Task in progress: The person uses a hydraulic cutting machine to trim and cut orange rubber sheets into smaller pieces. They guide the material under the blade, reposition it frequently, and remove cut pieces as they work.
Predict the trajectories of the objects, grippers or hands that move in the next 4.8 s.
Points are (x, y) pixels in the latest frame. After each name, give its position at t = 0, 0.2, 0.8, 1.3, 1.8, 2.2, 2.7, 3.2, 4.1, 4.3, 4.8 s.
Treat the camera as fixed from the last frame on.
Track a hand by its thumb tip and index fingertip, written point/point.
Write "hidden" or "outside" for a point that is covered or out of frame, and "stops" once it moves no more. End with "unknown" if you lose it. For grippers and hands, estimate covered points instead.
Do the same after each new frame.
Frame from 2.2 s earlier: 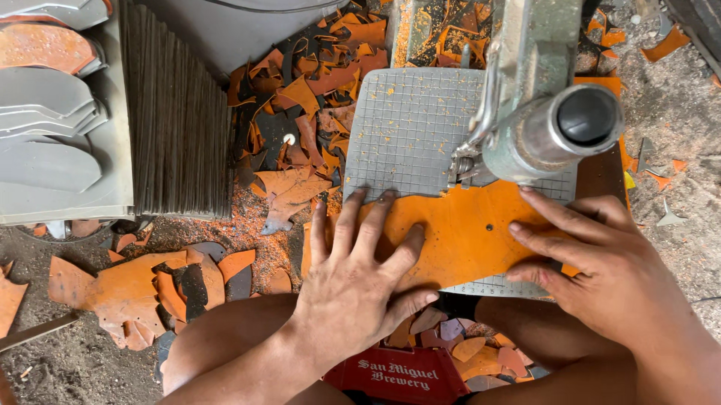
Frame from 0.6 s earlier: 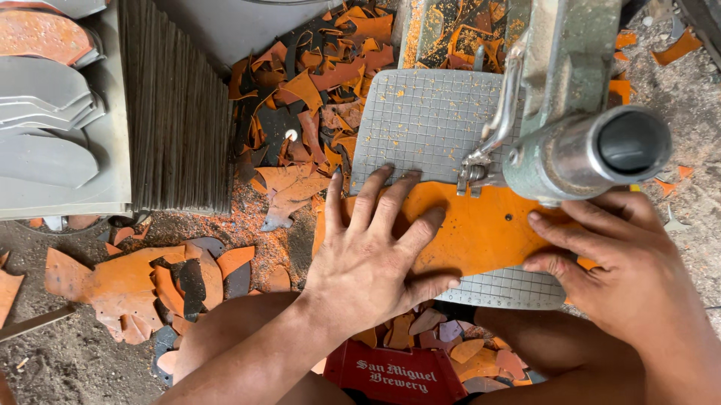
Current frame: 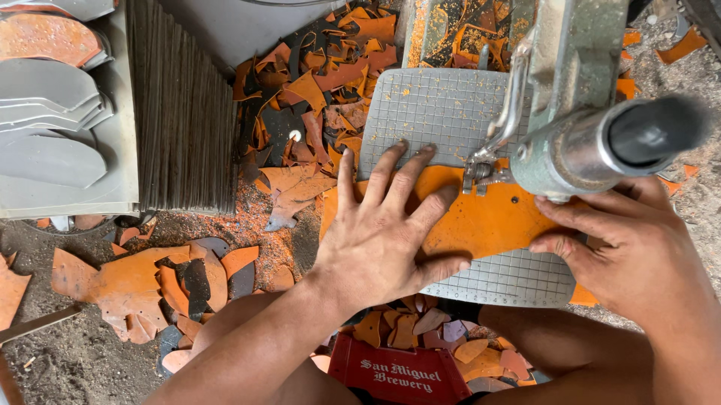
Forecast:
orange rubber sheet with hole: (473, 216) (473, 212) (471, 198) (469, 180) (468, 159) (472, 142) (479, 131) (498, 128) (501, 199) (504, 217) (504, 222)
left hand: (467, 269)/(452, 184) (464, 265)/(451, 181) (458, 244)/(454, 157) (449, 222)/(458, 132) (445, 206)/(465, 99) (442, 192)/(475, 101) (442, 176)/(500, 80) (450, 153)/(512, 69) (512, 327)/(474, 286) (483, 295)/(450, 259) (462, 272)/(450, 234)
right hand: (545, 247)/(547, 208) (541, 243)/(545, 204) (535, 237)/(555, 206) (522, 231)/(543, 190) (514, 220)/(536, 188) (508, 221)/(536, 187) (497, 215)/(526, 182) (493, 235)/(532, 198) (524, 271)/(546, 230) (494, 284)/(520, 256) (495, 275)/(515, 243)

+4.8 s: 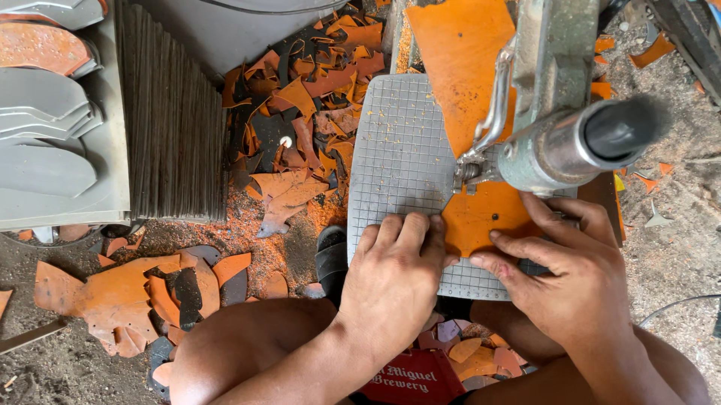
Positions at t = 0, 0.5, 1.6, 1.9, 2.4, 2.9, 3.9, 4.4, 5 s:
orange rubber sheet with hole: (487, 211) (484, 206) (484, 204) (495, 243) (486, 253) (473, 241) (458, 231) (455, 219) (457, 204)
left hand: (448, 260)/(435, 224) (446, 247)/(432, 210) (444, 239)/(433, 207) (434, 278)/(443, 245) (397, 240)/(433, 217) (447, 284)/(430, 222) (434, 270)/(422, 209) (427, 247)/(422, 197) (440, 244)/(422, 187)
right hand: (479, 263)/(498, 231) (476, 253)/(498, 223) (479, 245)/(496, 221) (497, 296)/(508, 264) (538, 300)/(532, 240) (504, 309)/(510, 255) (467, 303)/(495, 251) (436, 277)/(477, 247) (457, 259)/(490, 240)

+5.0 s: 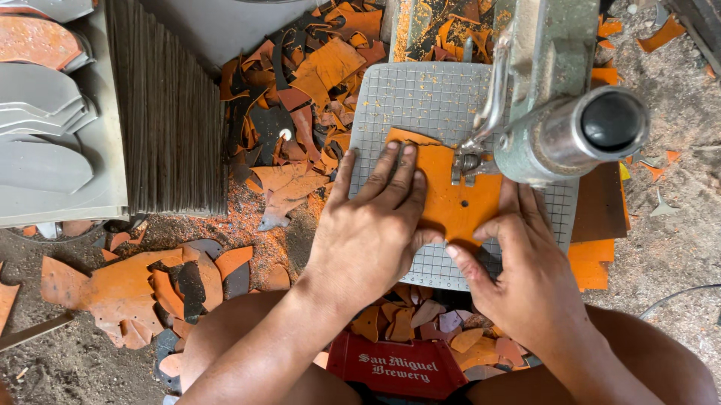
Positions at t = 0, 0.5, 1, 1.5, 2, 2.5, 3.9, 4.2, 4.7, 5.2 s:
orange rubber sheet with hole: (453, 197) (454, 211) (458, 205) (467, 207) (474, 200) (474, 199) (463, 189) (462, 181) (454, 157) (451, 144)
left hand: (435, 239)/(417, 180) (438, 258)/(411, 201) (445, 250)/(415, 196) (458, 265)/(426, 211) (425, 232)/(420, 202) (416, 221)/(423, 196) (430, 233)/(429, 199) (423, 232)/(432, 202) (428, 203)/(428, 189) (429, 191)/(431, 178)
right hand: (452, 254)/(487, 234) (460, 265)/(499, 241) (466, 262)/(497, 221) (497, 252)/(503, 201) (548, 228)/(507, 181) (549, 225)/(508, 186) (473, 230)/(483, 199) (473, 217)/(494, 183) (470, 202)/(492, 174) (468, 203)/(496, 182)

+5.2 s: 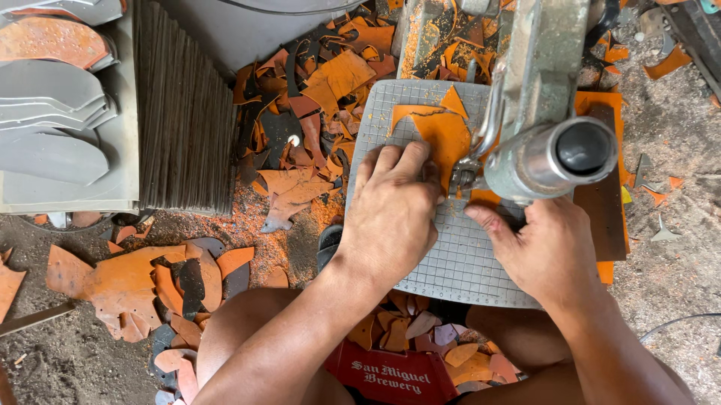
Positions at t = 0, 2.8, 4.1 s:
left hand: (430, 201)/(433, 189) (324, 154)/(310, 124) (316, 145)/(307, 148)

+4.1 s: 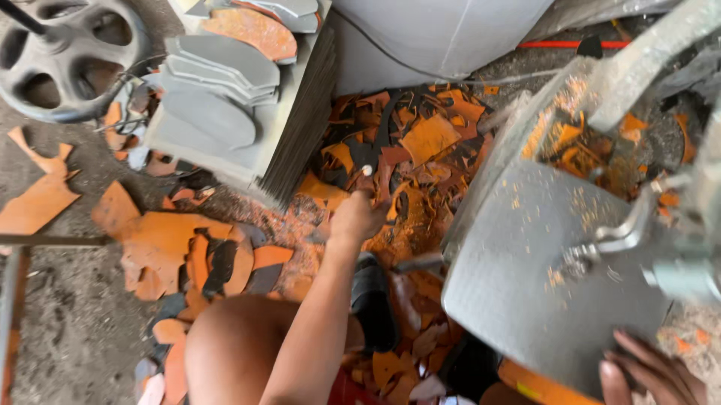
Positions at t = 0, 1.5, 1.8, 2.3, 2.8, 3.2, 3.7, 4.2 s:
rectangular orange rubber offcut: (429, 137) (442, 200) (427, 170) (441, 270) (385, 265) (373, 272) (403, 250) outside
left hand: (387, 204)/(371, 198) (423, 205)/(405, 192) (410, 191)/(396, 189) (400, 234)/(383, 230) (370, 272)/(358, 244) (356, 287)/(353, 247) (383, 273)/(388, 260) outside
right hand: (594, 353)/(608, 337) outside/(622, 400) outside (642, 403)/(676, 387) outside outside outside outside

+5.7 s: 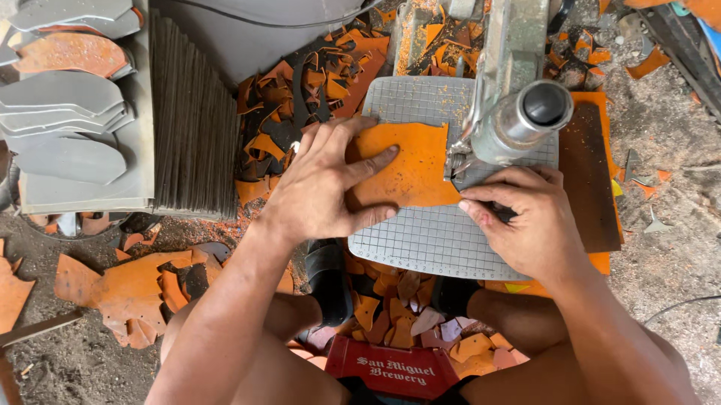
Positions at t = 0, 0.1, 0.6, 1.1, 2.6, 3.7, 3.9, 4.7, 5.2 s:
rectangular orange rubber offcut: (403, 164) (403, 160) (403, 155) (401, 154) (398, 197) (408, 194) (413, 220) (471, 235) (465, 226)
left hand: (390, 220)/(391, 156) (392, 216)/(393, 152) (391, 207)/(394, 144) (394, 208)/(389, 145) (450, 249)/(444, 209) (463, 281)/(468, 254) (372, 201)/(402, 147) (420, 261)/(425, 224) (423, 253)/(426, 208)
right hand: (465, 208)/(468, 195) (465, 205)/(470, 192) (464, 199)/(469, 185) (466, 193)/(472, 179) (478, 156)/(488, 136) (459, 246)/(466, 219) (399, 328)/(413, 272) (467, 298)/(496, 244) (454, 274)/(497, 215)

